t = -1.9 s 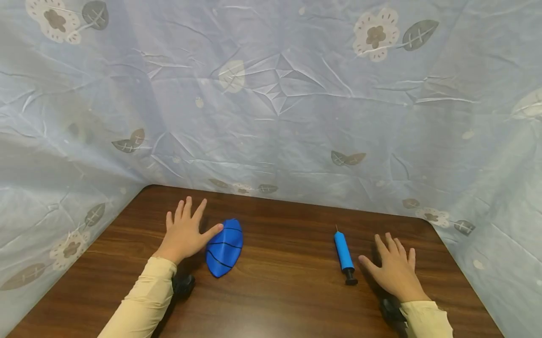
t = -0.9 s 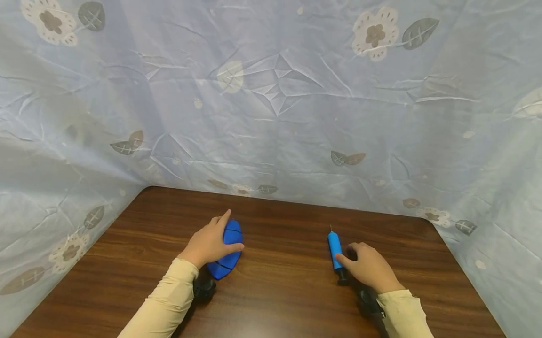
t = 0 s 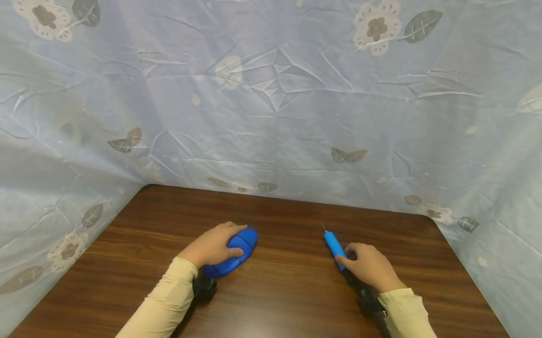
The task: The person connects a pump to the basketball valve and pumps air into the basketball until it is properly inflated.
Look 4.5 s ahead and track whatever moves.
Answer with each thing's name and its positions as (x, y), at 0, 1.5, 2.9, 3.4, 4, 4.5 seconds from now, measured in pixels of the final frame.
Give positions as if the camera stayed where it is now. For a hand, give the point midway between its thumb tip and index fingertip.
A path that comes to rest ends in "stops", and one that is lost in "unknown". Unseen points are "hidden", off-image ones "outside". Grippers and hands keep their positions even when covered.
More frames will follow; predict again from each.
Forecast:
blue mini basketball: (234, 252) (244, 252) (247, 256) (257, 234) stops
light blue hand pump: (337, 251) (335, 251) (334, 252) (334, 243) (331, 237) (326, 235)
left hand: (245, 238) (249, 245) (249, 248) (258, 230) stops
right hand: (337, 258) (338, 258) (337, 259) (339, 247) (337, 238) (333, 237)

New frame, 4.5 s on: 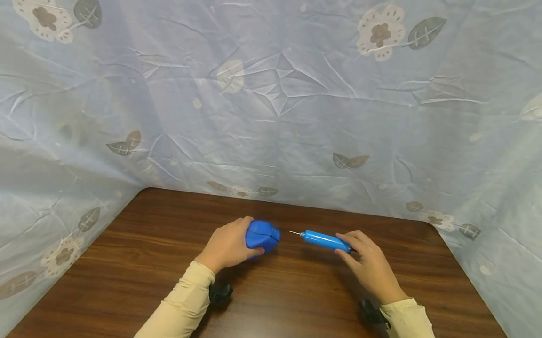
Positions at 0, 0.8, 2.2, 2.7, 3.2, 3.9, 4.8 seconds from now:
left hand: (259, 235) (261, 236) (269, 226) (274, 230) (276, 235) (277, 236) (279, 239)

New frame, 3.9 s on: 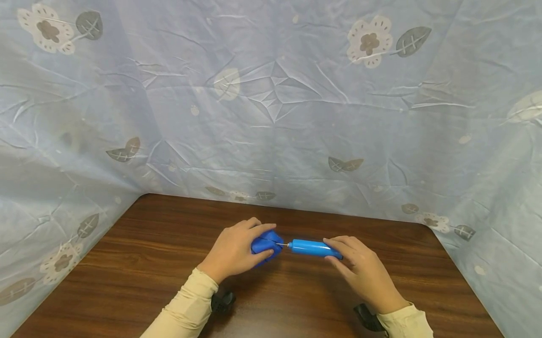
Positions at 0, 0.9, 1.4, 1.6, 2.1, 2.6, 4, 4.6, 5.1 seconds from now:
blue mini basketball: (264, 245) (266, 243) (267, 245) (266, 248) (267, 252) stops
left hand: (274, 239) (276, 241) (277, 244) (277, 245) (276, 243) (277, 247) (273, 249) stops

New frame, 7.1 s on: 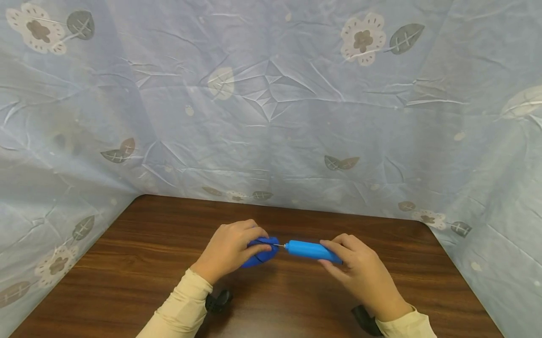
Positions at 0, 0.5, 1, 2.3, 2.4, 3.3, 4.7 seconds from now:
blue mini basketball: (261, 252) (264, 250) (266, 251) (271, 258) stops
left hand: (269, 244) (272, 242) (276, 243) (285, 248) (285, 245) (281, 244) (282, 251)

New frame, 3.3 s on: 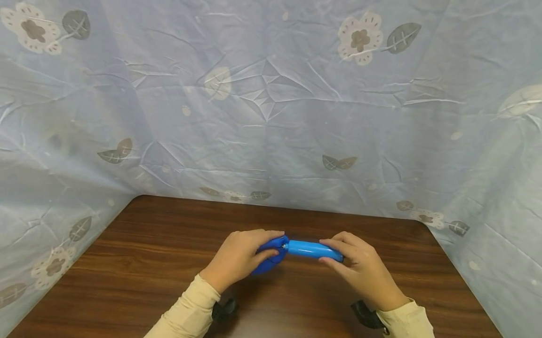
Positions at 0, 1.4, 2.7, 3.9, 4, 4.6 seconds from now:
blue mini basketball: (270, 255) (272, 257) (261, 238) (259, 227) (257, 226) (253, 224)
light blue hand pump: (316, 250) (310, 257) (299, 259) (291, 257) (289, 256) (281, 252)
left hand: (279, 244) (280, 252) (268, 235) (287, 250) (285, 248) (277, 242)
right hand: (319, 251) (315, 258) (305, 271) (298, 270) (297, 270) (301, 293)

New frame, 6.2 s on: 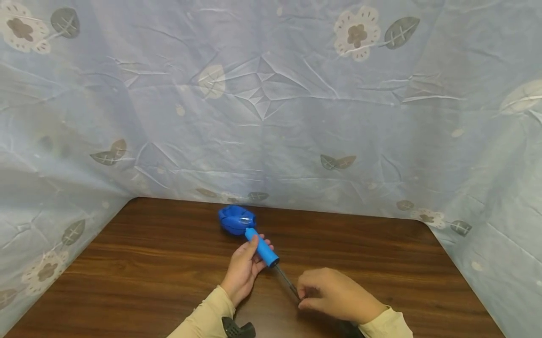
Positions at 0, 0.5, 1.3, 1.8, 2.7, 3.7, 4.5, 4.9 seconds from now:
blue mini basketball: (237, 221) (250, 229) (229, 219) (242, 230) (220, 224) (230, 231) (230, 232) (236, 234)
light blue hand pump: (264, 250) (279, 259) (257, 247) (279, 257) (258, 246) (271, 254) (274, 257) (278, 260)
left hand: (260, 235) (278, 246) (251, 233) (273, 245) (248, 234) (263, 241) (267, 243) (271, 245)
right hand: (299, 302) (294, 287) (303, 293) (297, 277) (310, 277) (311, 284) (301, 281) (297, 281)

